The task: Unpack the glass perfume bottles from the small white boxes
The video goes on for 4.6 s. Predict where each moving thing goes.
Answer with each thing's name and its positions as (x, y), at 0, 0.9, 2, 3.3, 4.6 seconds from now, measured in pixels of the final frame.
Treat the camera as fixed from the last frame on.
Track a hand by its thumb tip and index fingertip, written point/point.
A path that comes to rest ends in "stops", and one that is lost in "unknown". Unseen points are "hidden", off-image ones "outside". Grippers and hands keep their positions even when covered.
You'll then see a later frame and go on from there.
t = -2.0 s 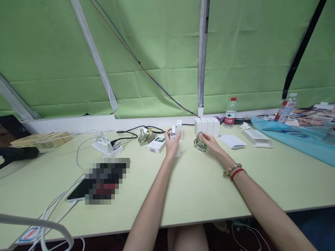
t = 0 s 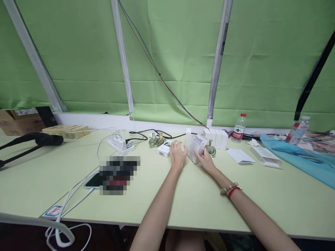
glass perfume bottle with gold top: (160, 140) (161, 141) (161, 143) (160, 145) (184, 143)
white perfume box with green picture: (165, 149) (174, 148) stops
left hand: (183, 147)/(181, 144) (165, 146)/(164, 143) (165, 144)/(165, 142) (161, 147)/(159, 143) (172, 130)/(182, 138)
right hand: (195, 152)/(197, 148) (193, 156)/(194, 149) (193, 156)/(195, 151) stops

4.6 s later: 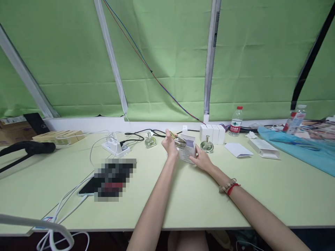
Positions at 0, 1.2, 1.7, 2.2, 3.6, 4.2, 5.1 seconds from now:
glass perfume bottle with gold top: (179, 142) (186, 145) hidden hidden hidden hidden hidden
left hand: (166, 129)/(177, 136) (185, 134)/(186, 137) (180, 139)/(179, 139) (181, 141)/(184, 143) (185, 142)/(188, 138) (185, 139)/(187, 138) (187, 140)/(191, 140)
right hand: (190, 156)/(190, 148) (188, 159)/(187, 151) (189, 158)/(188, 152) (191, 156)/(191, 145) (200, 149)/(199, 135) (196, 147)/(196, 142) (195, 148)/(194, 141)

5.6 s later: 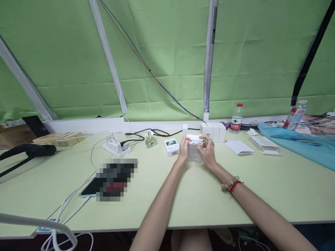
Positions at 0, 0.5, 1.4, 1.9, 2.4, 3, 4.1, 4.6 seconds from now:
white perfume box with flower picture: (194, 150) (195, 150) (195, 151) (195, 151) (195, 150) (195, 151) (190, 146) (196, 142)
left hand: (188, 142)/(190, 142) (190, 140)/(192, 142) (188, 141)/(187, 140) (187, 141)/(186, 139) (192, 143)/(192, 140) (190, 145)/(193, 144) (179, 143)/(178, 139) (196, 147)/(196, 150)
right hand: (198, 144)/(201, 138) (197, 144)/(198, 140) (197, 144)/(195, 142) (199, 142)/(194, 140) (199, 140)/(195, 138) (201, 143)/(194, 142) (190, 155)/(197, 135) (198, 146)/(199, 133)

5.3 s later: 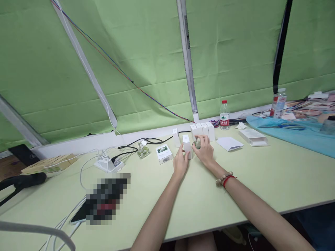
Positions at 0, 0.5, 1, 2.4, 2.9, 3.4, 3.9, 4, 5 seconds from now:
white perfume box with flower picture: (187, 146) (188, 142) (190, 134) stops
glass perfume bottle with silver top: (197, 144) (196, 144) (193, 145) (192, 145) stops
closed white perfume box: (176, 138) (176, 138) (176, 138) (179, 134) (183, 133) stops
open empty white perfume box: (254, 137) (254, 137) (254, 137) (254, 137) (254, 137) (254, 137) (254, 137) (254, 137) (244, 126)
left hand: (188, 152)/(184, 144) (186, 149)/(187, 146) (188, 144)/(190, 139) (188, 138)/(177, 129) (186, 137)/(183, 132) unknown
right hand: (195, 144)/(196, 136) (198, 148)/(198, 141) (196, 147)/(195, 142) (195, 148)/(193, 144) (194, 148)/(192, 145) (194, 150)/(191, 145) (204, 138)/(203, 134) (220, 135)/(220, 131) (234, 135)/(237, 127)

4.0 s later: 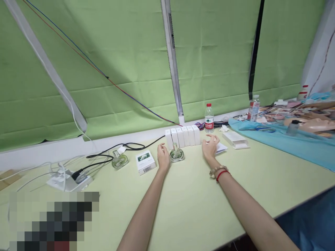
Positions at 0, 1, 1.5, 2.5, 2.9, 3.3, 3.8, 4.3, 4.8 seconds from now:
open empty white perfume box: (236, 140) (227, 131) (160, 164) (174, 175) (170, 177) (154, 173) (144, 174) (140, 176) (140, 176)
white folded cardboard insert: (219, 148) (219, 148) (219, 148) (213, 147) (208, 149) (205, 150) (206, 133) (161, 162) (160, 166)
left hand: (164, 147)/(165, 144) (170, 175)/(173, 169) (167, 171)/(155, 157) (178, 186)/(180, 170) (177, 183)/(175, 174) (163, 174)/(161, 172) (165, 171)/(167, 167) (158, 165)/(158, 166) (157, 165)/(160, 162)
right hand: (205, 140)/(206, 135) (219, 140)/(222, 132) (172, 167)/(168, 165) (204, 152)/(211, 145) (199, 154)/(207, 147) (202, 152)/(211, 148) (199, 144)/(208, 133) (168, 174)/(165, 159) (161, 176)/(166, 159)

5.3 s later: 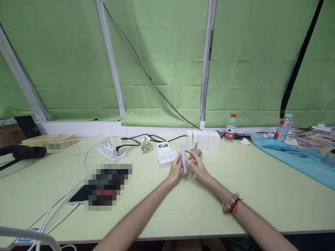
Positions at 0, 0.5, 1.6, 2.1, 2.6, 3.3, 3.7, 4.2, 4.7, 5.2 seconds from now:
open empty white perfume box: (167, 159) (167, 159) (167, 159) (167, 159) (167, 159) (167, 159) (171, 159) (182, 166) (175, 153) (182, 159)
white folded cardboard insert: (184, 158) (185, 159) (185, 159) (185, 159) (182, 159) (190, 162) (195, 160) (202, 153) (213, 150) (207, 148)
left hand: (184, 155)/(186, 152) (184, 155)/(187, 153) (183, 155)/(186, 156) (183, 155)/(185, 154) (177, 152)/(188, 155) (188, 159)/(187, 152) (180, 160)/(177, 153) (188, 174)/(183, 155) (169, 143)/(178, 147) (187, 162)/(181, 146)
right hand: (186, 160)/(185, 151) (185, 163)/(187, 151) (188, 158)/(186, 151) (189, 157)/(185, 151) (186, 160)/(187, 150) (189, 156)/(190, 154) (195, 151)/(197, 150) (207, 145)/(205, 143) (225, 145)/(214, 143) (219, 141)/(210, 142)

